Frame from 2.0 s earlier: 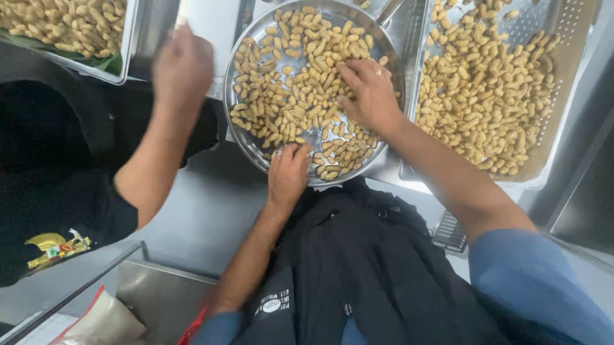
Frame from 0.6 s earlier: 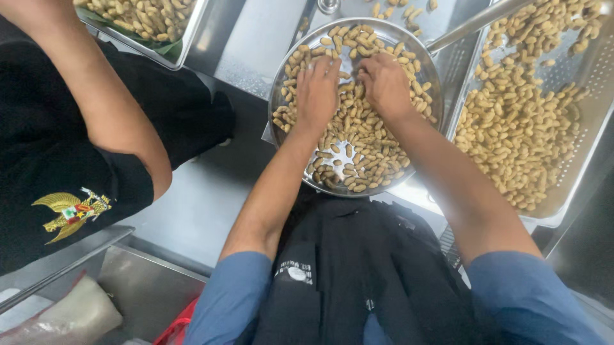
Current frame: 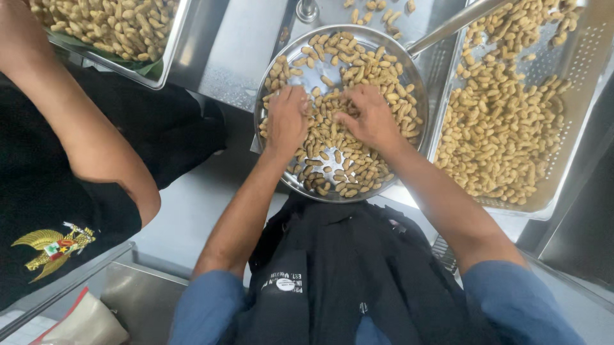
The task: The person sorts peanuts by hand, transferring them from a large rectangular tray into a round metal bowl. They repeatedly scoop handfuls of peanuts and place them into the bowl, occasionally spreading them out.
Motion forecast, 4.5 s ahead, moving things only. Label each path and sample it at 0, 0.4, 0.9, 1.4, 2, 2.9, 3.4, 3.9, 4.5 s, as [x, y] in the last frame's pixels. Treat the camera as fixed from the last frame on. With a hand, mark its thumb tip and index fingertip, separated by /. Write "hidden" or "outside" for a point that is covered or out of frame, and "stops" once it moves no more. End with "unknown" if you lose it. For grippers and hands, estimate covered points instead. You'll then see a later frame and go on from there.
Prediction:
left hand: [305, 104]/[304, 101] [319, 158]/[324, 143] [314, 148]/[319, 139] [321, 136]/[306, 104] [338, 118]/[345, 95] [325, 166]/[326, 145] [347, 156]/[352, 135] [308, 176]/[308, 153] [285, 153]/[292, 140]
right hand: [338, 113]/[346, 97] [341, 122]/[349, 86] [357, 113]/[358, 98] [328, 142]/[356, 103] [363, 132]/[370, 106] [386, 101]/[390, 95] [382, 64]/[383, 60] unknown

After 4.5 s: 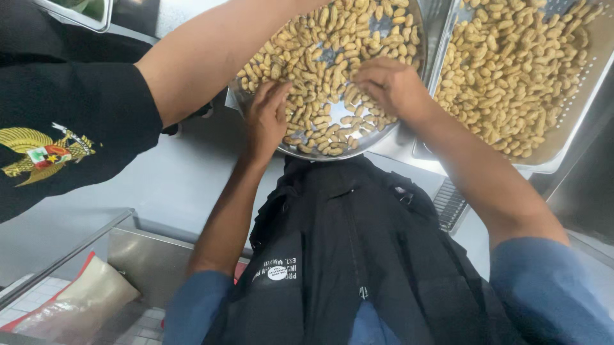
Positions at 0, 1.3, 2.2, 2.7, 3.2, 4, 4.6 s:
peanut in shell: hidden hidden hidden hidden [362, 103] [286, 133] [301, 122]
left hand: [282, 101]/[289, 86] [252, 135]/[245, 121] [278, 145]/[271, 140] [290, 134]/[288, 130] [285, 135]/[280, 130] [288, 141]/[282, 130] [288, 132]/[285, 115]
right hand: [359, 88]/[356, 77] [271, 130]/[266, 122] [333, 109]/[322, 108] [312, 123]/[316, 121] [369, 103]/[358, 108] [296, 139]/[303, 132] [381, 65]/[378, 85]

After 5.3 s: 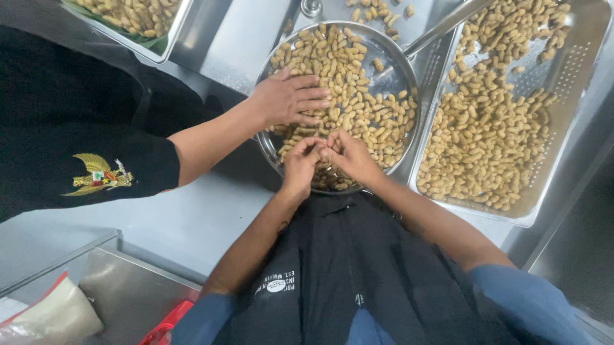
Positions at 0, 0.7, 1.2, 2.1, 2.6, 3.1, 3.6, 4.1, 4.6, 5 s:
peanut in shell: [323, 144] [387, 3] hidden hidden hidden hidden hidden hidden hidden hidden
peanut in shell: hidden hidden hidden hidden hidden hidden [370, 79] [380, 108] [358, 82] [343, 15]
left hand: [323, 146]/[324, 142] [310, 179]/[314, 172] [340, 176]/[345, 161] [325, 164]/[329, 148] [326, 171]/[330, 160] [327, 175]/[331, 167] [332, 175]/[336, 168] [452, 298]/[451, 288] [443, 294]/[442, 283] [429, 282]/[422, 275]
right hand: [323, 152]/[329, 147] [392, 4]/[389, 5] [372, 147]/[371, 114] [361, 52]/[355, 43] [363, 57]/[360, 50] [370, 86]/[368, 74] [370, 79]/[369, 77] [380, 107]/[378, 100] [359, 77]/[359, 74] [341, 9]/[352, 0]

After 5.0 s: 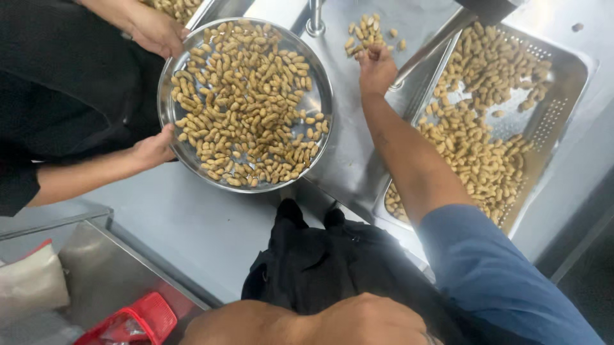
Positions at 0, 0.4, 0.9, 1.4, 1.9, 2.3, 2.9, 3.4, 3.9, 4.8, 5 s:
left hand: outside outside outside outside outside outside [297, 167]/[291, 141] [299, 165]/[296, 142] [297, 163]/[296, 141] [304, 176]/[300, 154] [310, 195]/[304, 191]
right hand: [361, 49]/[372, 42] [362, 126]/[363, 121] [362, 179]/[360, 174] [345, 175]/[349, 153] [336, 191]/[356, 141] [334, 187]/[356, 138] [336, 187]/[357, 140] [337, 190]/[359, 145] [336, 188]/[354, 145] [339, 187]/[359, 145] [344, 174]/[359, 145]

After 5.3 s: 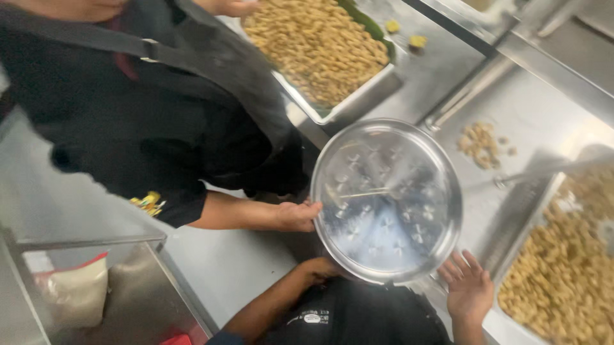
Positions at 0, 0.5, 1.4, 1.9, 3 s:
round metal bowl: [387, 201] [411, 196] [460, 181] stops
left hand: [351, 267]/[361, 262] [357, 239]/[365, 246] [478, 270]/[503, 240] [472, 280]/[497, 247] [486, 232]/[502, 216]
right hand: [485, 269]/[464, 252] [451, 271]/[460, 262] [550, 284]/[579, 272] [496, 273]/[506, 246] [486, 290]/[504, 269]

